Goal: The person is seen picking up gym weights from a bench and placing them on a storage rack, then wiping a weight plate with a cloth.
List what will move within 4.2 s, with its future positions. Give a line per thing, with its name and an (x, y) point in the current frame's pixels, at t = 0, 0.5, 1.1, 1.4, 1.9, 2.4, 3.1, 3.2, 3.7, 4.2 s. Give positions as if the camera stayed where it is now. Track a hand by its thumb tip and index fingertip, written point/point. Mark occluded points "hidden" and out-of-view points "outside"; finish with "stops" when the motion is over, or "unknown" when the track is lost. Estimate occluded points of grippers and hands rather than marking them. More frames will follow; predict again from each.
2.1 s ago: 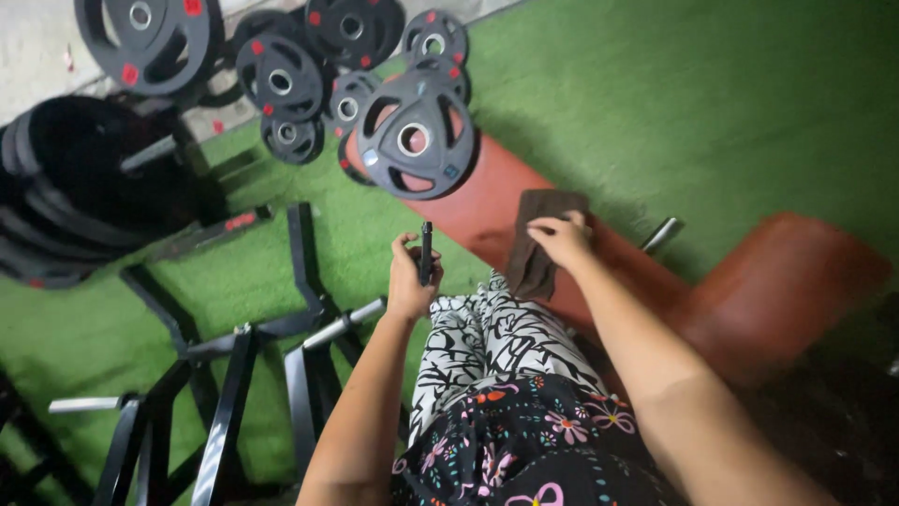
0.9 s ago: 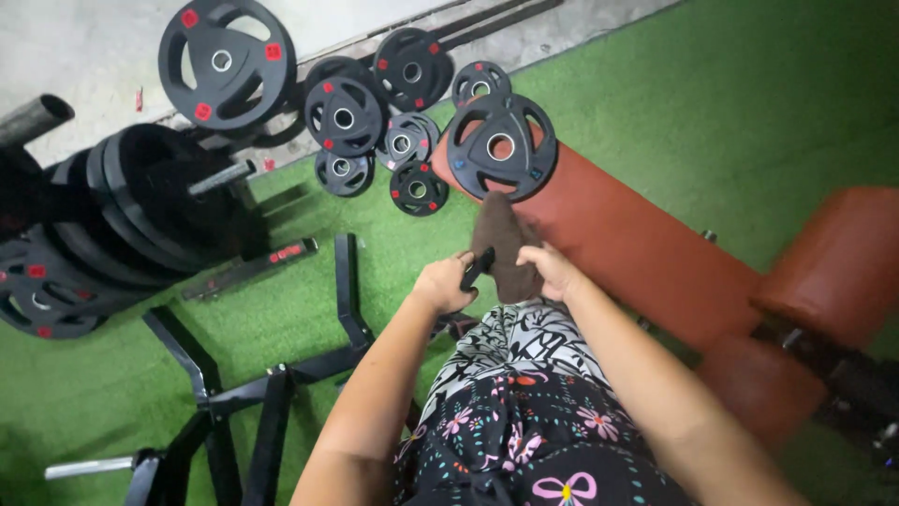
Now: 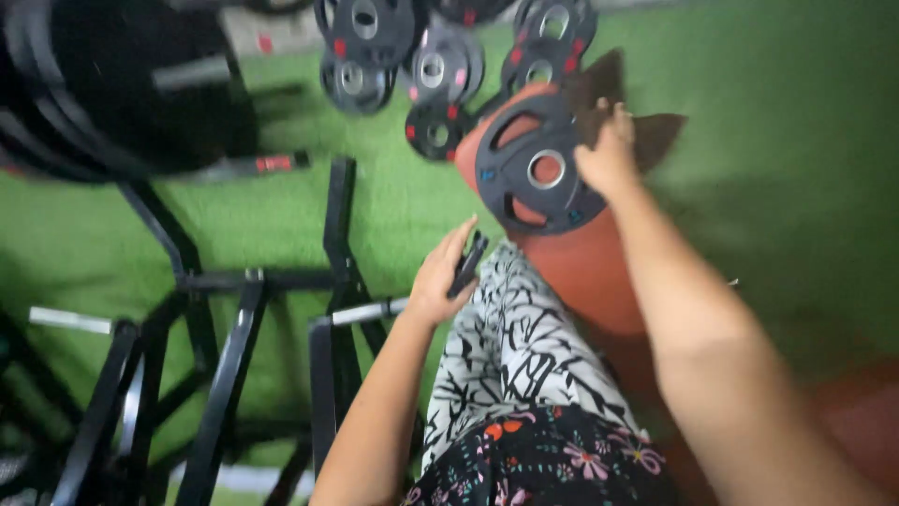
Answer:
brown cloth: (618, 119) (522, 127) (497, 125) (525, 115) (512, 175) (521, 145) (590, 157) (572, 176) (586, 172) (592, 161)
black spray bottle: (466, 267) (462, 255) (453, 256) (454, 260) (453, 269) (457, 271) (457, 277) (456, 276) (442, 284) (450, 280)
left hand: (476, 287)/(471, 222) (473, 269)/(465, 203) (462, 267)/(449, 205) (461, 275)/(450, 212) (464, 278)/(453, 220) (466, 286)/(458, 226) (466, 293)/(468, 231) (464, 293)/(464, 231) (448, 298)/(451, 236) (455, 294)/(459, 228)
right hand: (581, 147)/(608, 99) (542, 163)/(524, 150) (480, 192)/(447, 161) (496, 167)/(483, 147) (471, 226)/(453, 198) (544, 174)/(509, 136) (577, 201)/(586, 150) (552, 214)/(574, 165) (563, 188)/(593, 170) (577, 183)/(593, 161)

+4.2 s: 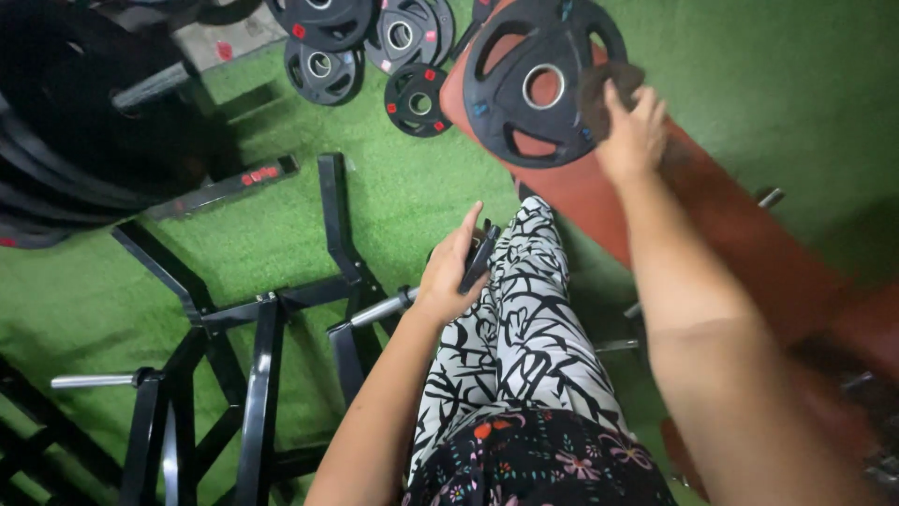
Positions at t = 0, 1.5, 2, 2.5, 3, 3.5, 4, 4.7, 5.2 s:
brown cloth: (608, 96) (495, 169) (593, 118) (510, 257) (663, 264) (695, 378) stops
black spray bottle: (476, 261) (480, 253) (480, 262) (485, 277) (537, 279) (650, 255) (607, 242) (649, 255) (649, 255)
left hand: (485, 276)/(476, 203) (495, 264)/(467, 197) (493, 278)/(467, 210) (507, 301)/(470, 238) (573, 305)/(522, 237) (690, 287)/(641, 216) (580, 325)/(521, 268) (486, 366)/(479, 360) (425, 392)/(407, 368)
right hand: (594, 126)/(608, 96) (494, 189)/(470, 151) (603, 162)/(569, 111) (510, 269)/(504, 236) (674, 266)/(678, 238) (692, 269)/(671, 249) (628, 260)/(626, 244) (564, 366)/(550, 336) (437, 398)/(400, 379)

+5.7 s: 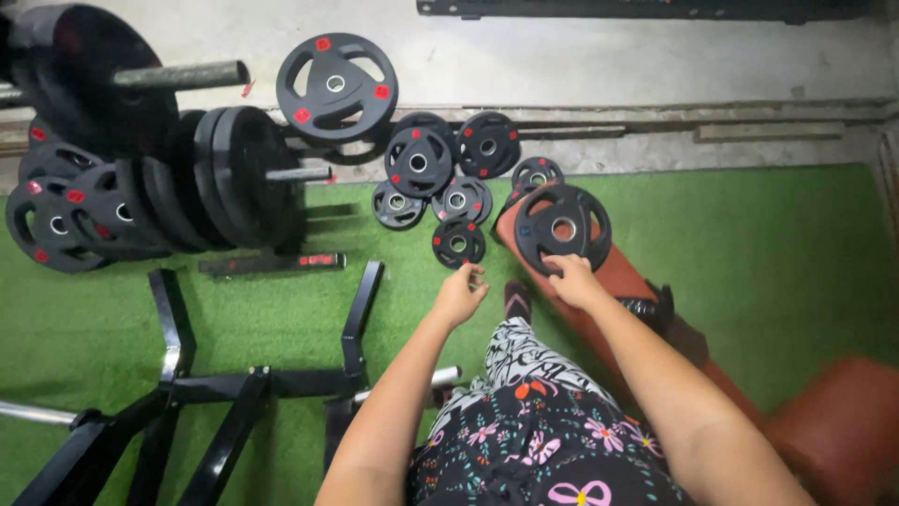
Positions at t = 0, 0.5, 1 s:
black weight plate with blue labels: (563, 231) (556, 228) (542, 227)
left hand: (487, 288)/(480, 272) (514, 215)/(510, 202) (511, 197)/(505, 181)
right hand: (551, 278)/(545, 259) (585, 224)/(585, 212) (580, 205)/(588, 191)

